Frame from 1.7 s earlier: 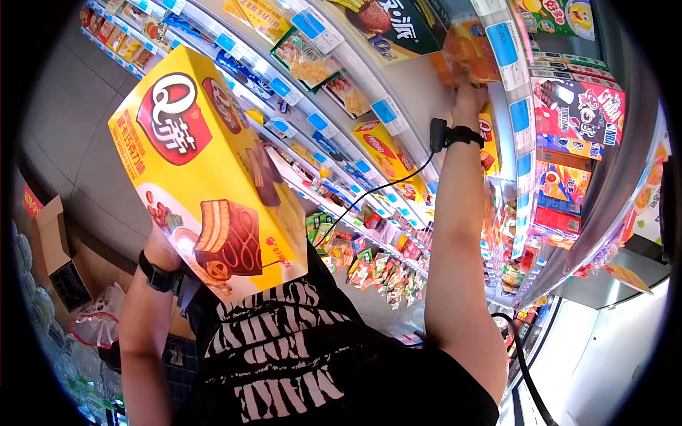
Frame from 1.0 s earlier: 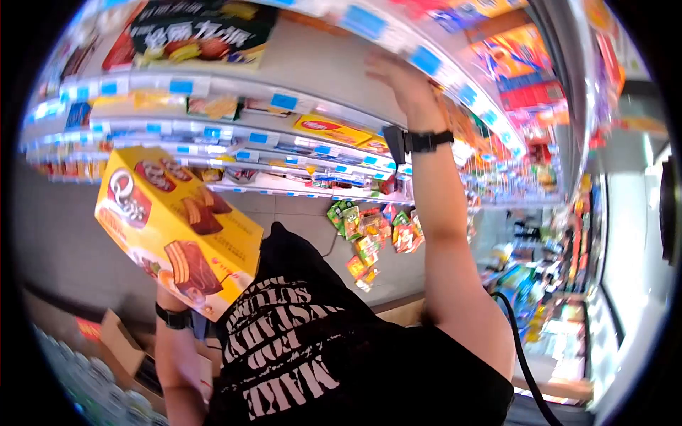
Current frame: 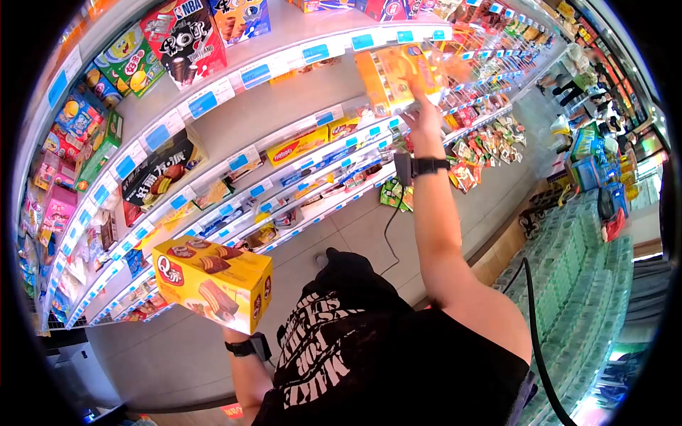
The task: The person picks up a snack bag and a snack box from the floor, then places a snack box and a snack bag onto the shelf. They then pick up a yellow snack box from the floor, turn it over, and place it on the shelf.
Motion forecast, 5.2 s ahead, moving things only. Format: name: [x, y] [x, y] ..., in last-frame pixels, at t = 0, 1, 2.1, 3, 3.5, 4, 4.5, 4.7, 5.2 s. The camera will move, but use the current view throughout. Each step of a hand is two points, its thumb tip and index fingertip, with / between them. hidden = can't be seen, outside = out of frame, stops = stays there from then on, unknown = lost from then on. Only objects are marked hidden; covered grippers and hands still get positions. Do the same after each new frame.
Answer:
yellow Q chocolate cake box: [213, 283] [235, 277] [215, 270] [216, 270] [216, 275] [217, 280] [215, 280] [219, 271] [270, 162]
orange snack bag: [402, 78] [289, 147] [230, 112] [221, 107] [222, 102] [163, 137] stops
left hand: [207, 305]/[224, 279] [214, 292]/[226, 270] [203, 293]/[212, 267] [205, 294]/[212, 270] unknown
right hand: [415, 88]/[413, 88] [302, 142]/[312, 127] [234, 100]/[238, 81] [227, 113]/[230, 88] [225, 111]/[229, 86] [231, 250]/[231, 248] [240, 303]/[245, 277] [242, 292]/[246, 268] [304, 161]/[304, 128]

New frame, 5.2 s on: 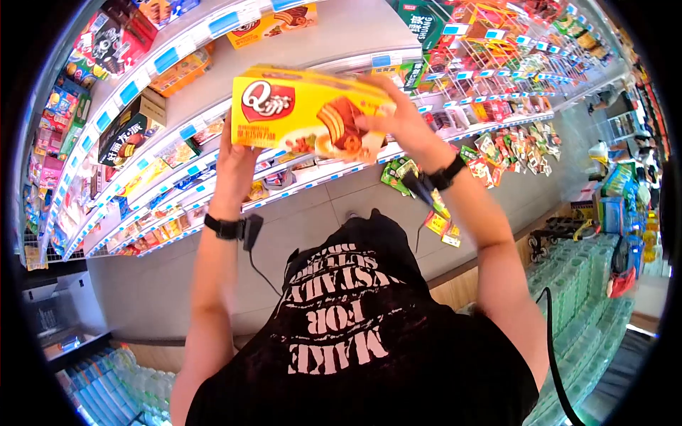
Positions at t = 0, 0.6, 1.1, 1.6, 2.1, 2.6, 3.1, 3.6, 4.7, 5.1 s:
yellow Q chocolate cake box: [311, 114] [306, 55] [292, 45] [284, 36] [296, 32] [284, 34] [291, 37] [293, 37] [288, 42] [288, 42]
yellow Q chocolate cake box: [273, 24] [273, 24] [273, 24] [273, 24] [273, 24] [267, 6] [275, 9] [272, 11] [281, 14] [281, 14]
left hand: [238, 142]/[242, 110] [265, 83]/[255, 59] [262, 74]/[258, 61] [256, 73]/[248, 62] [234, 43]/[237, 37] [222, 24]/[238, 27] [228, 26]/[244, 29] [219, 28]/[239, 31] [290, 176]/[293, 181] [379, 221]/[377, 230]
right hand: [357, 122]/[361, 81] [348, 40]/[346, 7] [332, 32]/[329, 1] [319, 36]/[328, 7] [321, 26]/[324, 11] outside outside outside [452, 240]/[452, 242] [457, 270]/[455, 272]

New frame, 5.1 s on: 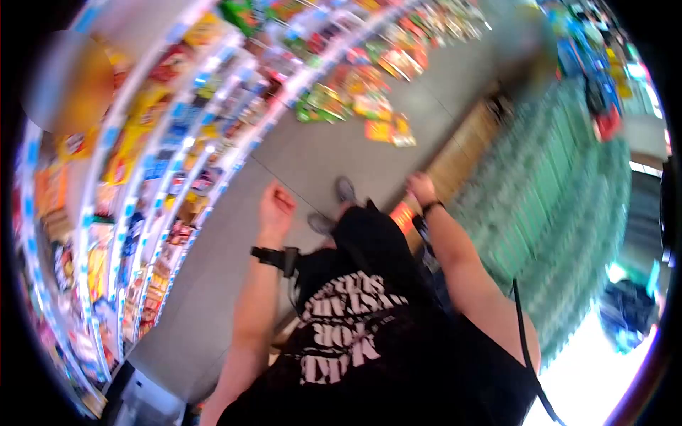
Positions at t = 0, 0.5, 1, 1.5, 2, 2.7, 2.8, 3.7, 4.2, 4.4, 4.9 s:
yellow and white egg yolk pie box: hidden [371, 108] [371, 108] [371, 108] [368, 107] [344, 123] [345, 121] [261, 239] [231, 249] [196, 191] [178, 194]
left hand: [274, 181]/[277, 191] [328, 150]/[331, 153] [350, 128]/[353, 131] [351, 128]/[353, 133] [354, 129]/[356, 134] [355, 122]/[347, 124] [354, 117]/[345, 118] [257, 276]/[231, 255] [179, 317]/[164, 265] [124, 317]/[119, 253] [144, 292]/[130, 263]
right hand: [409, 177]/[409, 180] [415, 158]/[416, 161] [392, 129]/[394, 122] [382, 125]/[386, 118] [383, 112]/[384, 98] [364, 132]/[366, 118] [371, 127]/[368, 117] [389, 92]/[388, 90] [241, 228]/[209, 195] [220, 136]/[205, 122] [172, 124]/[165, 118]

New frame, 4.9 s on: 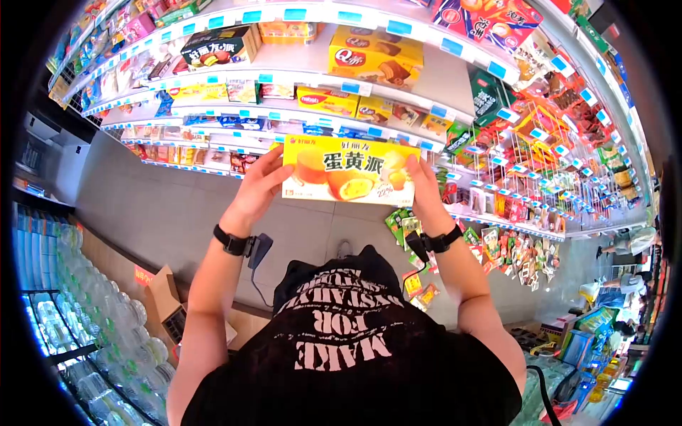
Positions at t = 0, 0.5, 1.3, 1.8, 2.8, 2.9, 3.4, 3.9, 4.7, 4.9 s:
yellow and white egg yolk pie box: [351, 170] [309, 212] [285, 253] [308, 258] [358, 227] [376, 214] [436, 162] [440, 153] stops
left hand: [290, 166]/[293, 145] [233, 217]/[243, 186] [211, 263]/[224, 228] [234, 255]/[250, 230] [301, 209]/[310, 193] [327, 192]/[334, 179] [410, 135]/[400, 122] [412, 125]/[403, 117] [408, 129]/[401, 118] [407, 129]/[400, 118]
right hand: [411, 157]/[400, 144] [377, 207]/[365, 190] [345, 265]/[349, 232] [380, 282]/[372, 250] [426, 231]/[414, 214] [443, 214]/[428, 200] [489, 159]/[470, 155] [491, 149]/[474, 144] [495, 144]/[477, 140] [495, 143]/[477, 138]

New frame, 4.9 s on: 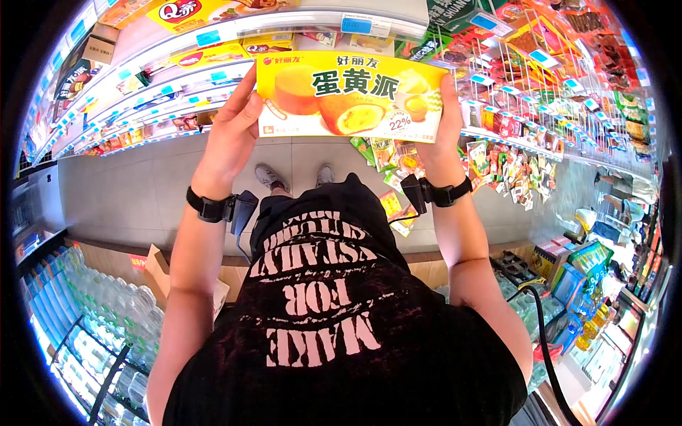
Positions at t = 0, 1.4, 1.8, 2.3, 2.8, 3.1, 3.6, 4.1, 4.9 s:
yellow and white egg yolk pie box: [351, 96] [248, 171] [225, 198] [214, 188] [221, 119] [227, 111] [197, 127] [199, 140] [215, 94]
left hand: [255, 94]/[260, 67] [168, 174]/[178, 134] [158, 200]/[170, 160] [152, 184]/[166, 150] [145, 134]/[164, 102] [150, 124]/[169, 95] [133, 136]/[148, 107] [143, 141]/[153, 115] [152, 97]/[168, 85]
right hand: [450, 76]/[414, 67] [359, 136]/[321, 120] [316, 174]/[282, 156] [295, 170]/[268, 152] [325, 74]/[295, 68] [329, 67]/[306, 62] [280, 83]/[257, 80] [272, 101]/[267, 96] [290, 48]/[269, 52]

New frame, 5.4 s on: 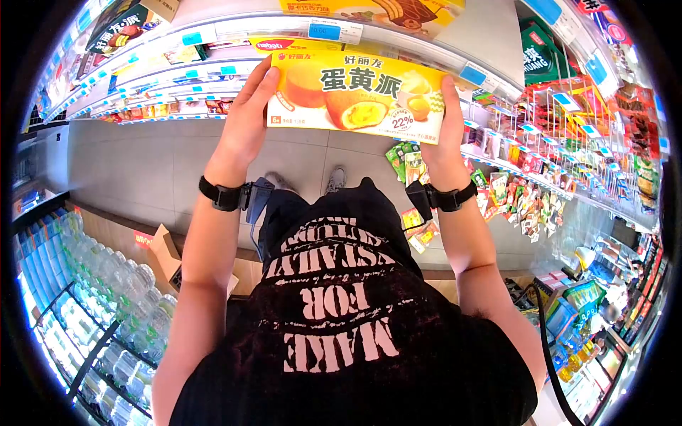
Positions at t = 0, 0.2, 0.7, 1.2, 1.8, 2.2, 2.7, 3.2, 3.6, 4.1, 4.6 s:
yellow and white egg yolk pie box: [357, 94] [353, 90] [345, 94] [341, 97] [342, 106] [337, 107] [339, 109] [345, 115] [348, 124] [277, 123] [199, 106]
left hand: [271, 71]/[277, 60] [270, 67]/[277, 57] [259, 69]/[270, 53] [256, 76]/[270, 56] [265, 81]/[276, 62] [258, 82]/[270, 63] [255, 85]/[269, 67] [262, 89]/[274, 69] [267, 103]/[280, 80] [199, 117]/[211, 89] [141, 98]/[160, 75]
right hand: [448, 79]/[419, 70] [442, 76]/[414, 68] [444, 84]/[416, 74] [440, 86]/[409, 76] [436, 95]/[412, 84] [431, 95]/[407, 83] [432, 94]/[405, 83] [435, 100]/[412, 91] [444, 109]/[411, 100] [379, 91]/[349, 87] [283, 74]/[270, 68]

